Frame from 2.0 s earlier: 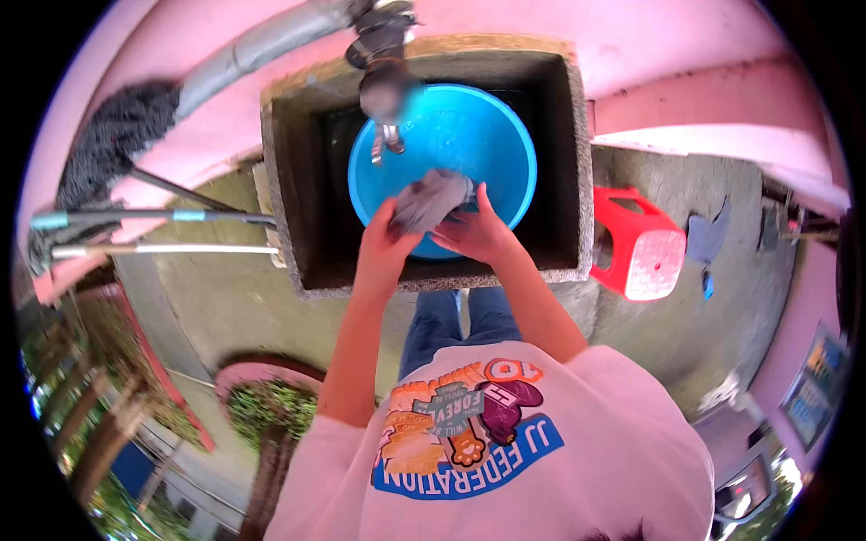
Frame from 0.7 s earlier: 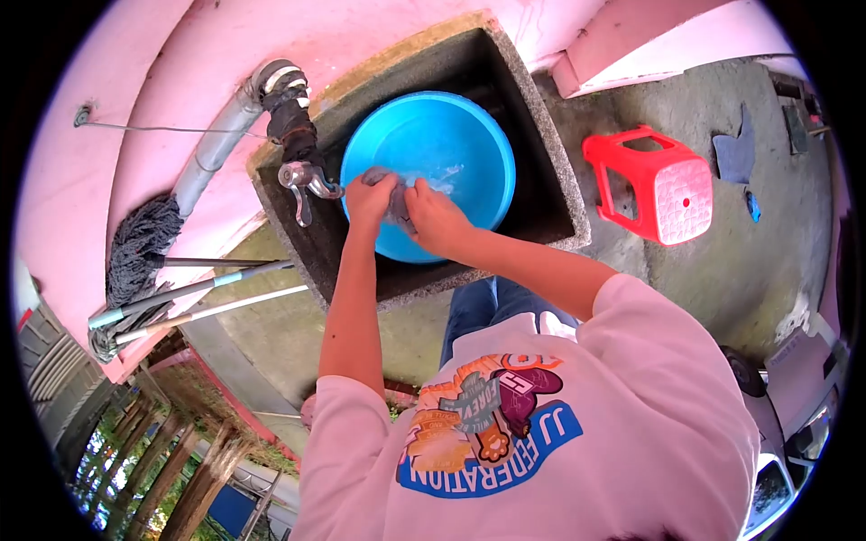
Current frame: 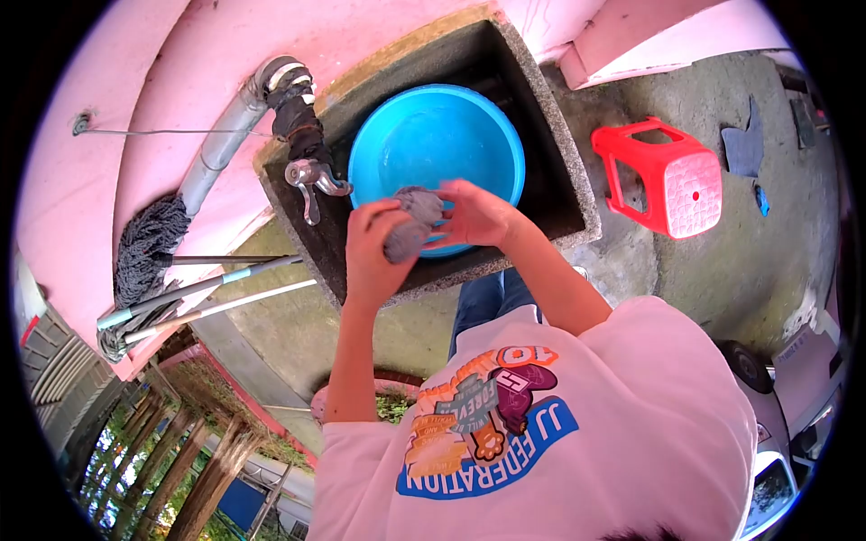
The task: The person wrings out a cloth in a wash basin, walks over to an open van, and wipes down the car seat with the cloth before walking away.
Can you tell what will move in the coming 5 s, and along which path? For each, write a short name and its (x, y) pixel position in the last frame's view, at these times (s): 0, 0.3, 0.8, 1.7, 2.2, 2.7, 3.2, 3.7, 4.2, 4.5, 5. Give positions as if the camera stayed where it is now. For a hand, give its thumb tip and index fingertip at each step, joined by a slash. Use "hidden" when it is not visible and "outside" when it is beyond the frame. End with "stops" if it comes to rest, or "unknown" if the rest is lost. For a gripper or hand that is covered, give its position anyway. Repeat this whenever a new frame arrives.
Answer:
grey cleaning cloth: (411, 223) (398, 227) hidden hidden (406, 231) (675, 371) (541, 430) (685, 412) (697, 408) (703, 406) (809, 375)
left hand: (416, 234)/(404, 215) (385, 236)/(374, 227) (383, 205)/(394, 203) (438, 207)/(428, 205) (392, 186)/(401, 201) (549, 308)/(556, 289) (612, 331)/(610, 324) (745, 386)/(741, 382) (798, 346)/(795, 347) (805, 352)/(802, 353) (827, 344)/(825, 344)
right hand: (431, 190)/(416, 197) (409, 191)/(413, 187) (373, 267)/(361, 255) (402, 262)/(387, 254) (439, 261)/(439, 247) (663, 387)/(663, 375) (547, 444)/(546, 443) (673, 430)/(672, 423) (641, 446)/(633, 448) (702, 412)/(695, 413) (808, 376)/(806, 377)

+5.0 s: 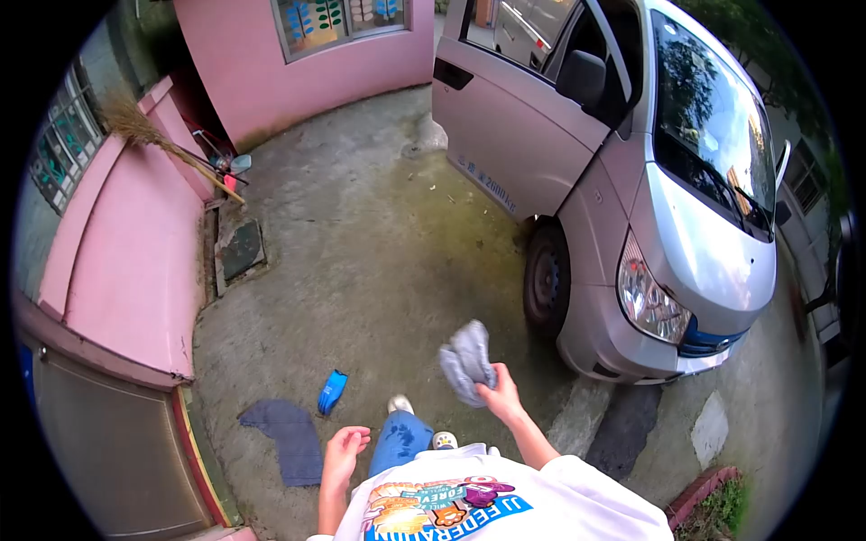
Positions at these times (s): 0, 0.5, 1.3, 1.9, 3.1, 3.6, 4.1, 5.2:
grey cleaning cloth: (467, 361) (360, 224) (350, 112) (363, 71) (418, 42) (460, 41) (502, 46) (594, 70)
left hand: (359, 433)/(366, 431) (340, 238)/(352, 238) (327, 106)/(331, 110) (354, 68)/(357, 71) (413, 44)/(418, 48) (451, 43)/(455, 47) (494, 48)/(498, 49) (594, 69)/(596, 68)
right hand: (468, 387)/(478, 369) (371, 220)/(368, 207) (374, 118)/(380, 114) (362, 69)/(363, 78) (420, 39)/(421, 41) (467, 33)/(467, 35) (509, 42)/(509, 43) (613, 67)/(618, 70)

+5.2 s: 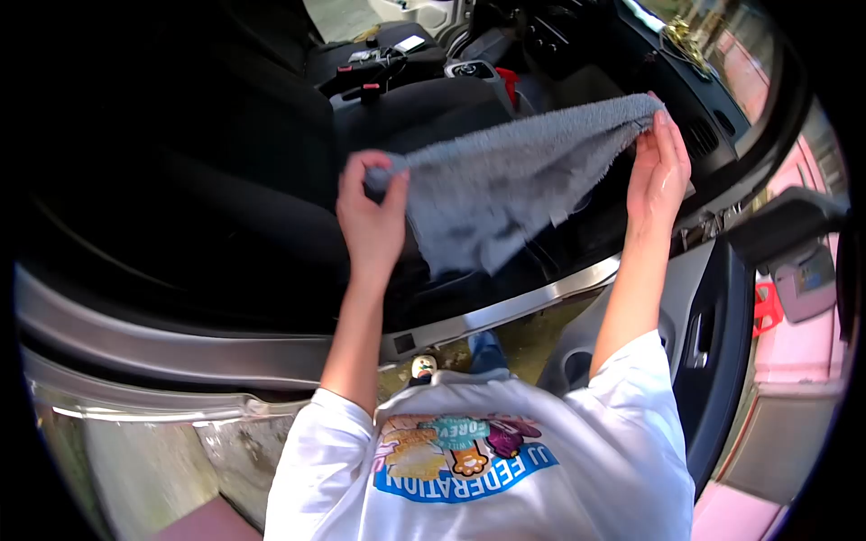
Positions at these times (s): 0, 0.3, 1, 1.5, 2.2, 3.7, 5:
grey cleaning cloth: (503, 183) (480, 204) (483, 151) (384, 114) (501, 153) (253, 48) (304, 78)
left hand: (403, 177)/(388, 168) (426, 271)/(426, 265) (386, 208)/(380, 197) (387, 215)/(378, 199) (387, 215)/(377, 200) (387, 219)/(376, 201) (391, 223)/(378, 203)
right hand: (663, 114)/(653, 97) (558, 207)/(558, 195) (476, 158)/(477, 128) (368, 128)/(367, 104) (517, 144)/(513, 120) (254, 33)/(258, 15) (283, 78)/(278, 76)

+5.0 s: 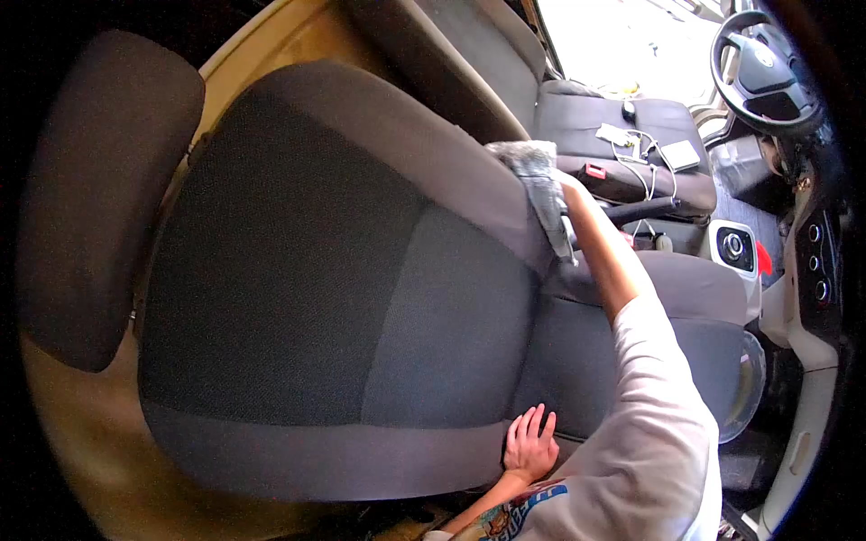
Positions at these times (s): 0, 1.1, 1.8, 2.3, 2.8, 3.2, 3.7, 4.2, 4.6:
grey cleaning cloth: (539, 187) (563, 238) (500, 206) (452, 158) (255, 164) (302, 378) (194, 467) (441, 458) (326, 447)
right hand: (506, 172)/(498, 159) (544, 228)/(551, 204) (493, 230)/(497, 191) (401, 194)/(397, 136) (188, 218)/(198, 160) (309, 429)/(265, 394) (212, 496)/(166, 474) (447, 486)/(407, 483) (358, 484)/(300, 476)

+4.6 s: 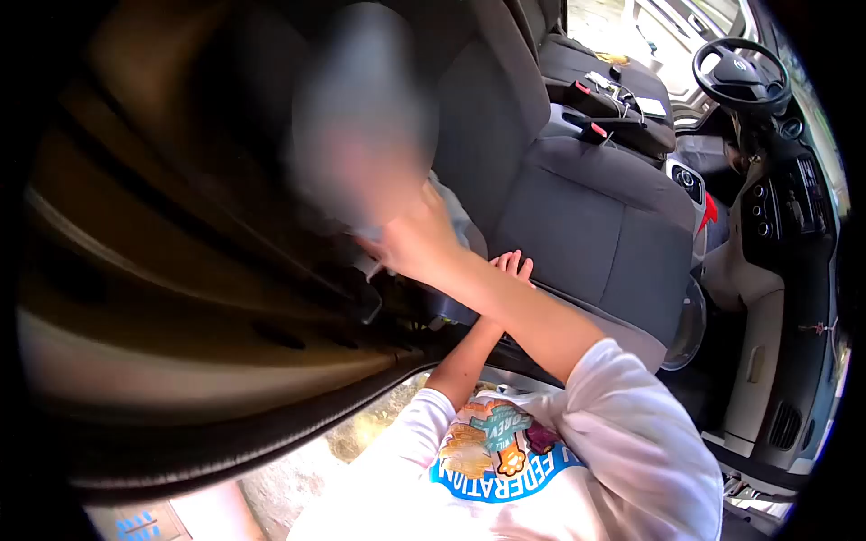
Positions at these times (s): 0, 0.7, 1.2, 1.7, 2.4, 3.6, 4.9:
grey cleaning cloth: (372, 142) (544, 301) (548, 321) (562, 315) (493, 260) (600, 341) (619, 354)
left hand: (529, 278)/(526, 258) (522, 376)/(531, 369) (478, 295)/(523, 277) (562, 359)/(562, 329) (433, 399)/(445, 390) (432, 396)/(444, 390) (459, 396)/(469, 393)
right hand: (365, 238)/(334, 160) (580, 297)/(557, 288) (616, 291)/(584, 280) (572, 318)/(556, 299) (478, 277)/(498, 248) (562, 362)/(551, 328) (604, 387)/(600, 364)

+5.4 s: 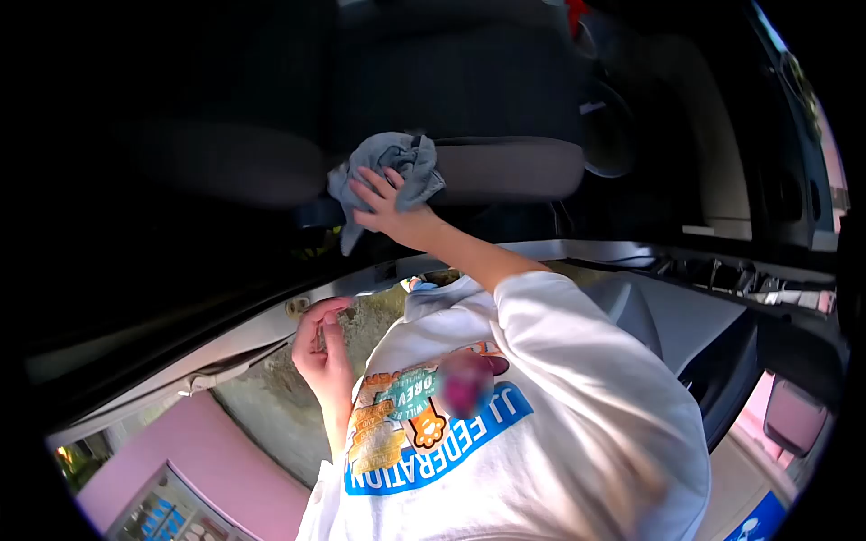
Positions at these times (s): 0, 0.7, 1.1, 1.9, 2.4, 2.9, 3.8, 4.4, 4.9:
grey cleaning cloth: (387, 179) (525, 213) (471, 231) (567, 93) outside (428, 10) outside outside outside
left hand: (330, 315)/(341, 303) (335, 318)/(346, 309) (370, 263)/(383, 260) (362, 67)/(358, 63) stops
right hand: (375, 216)/(361, 205) (568, 200)/(567, 191) (484, 219)/(488, 209) (553, 99)/(555, 66) (414, 13)/(418, 7) (422, 32)/(409, 4) outside outside outside

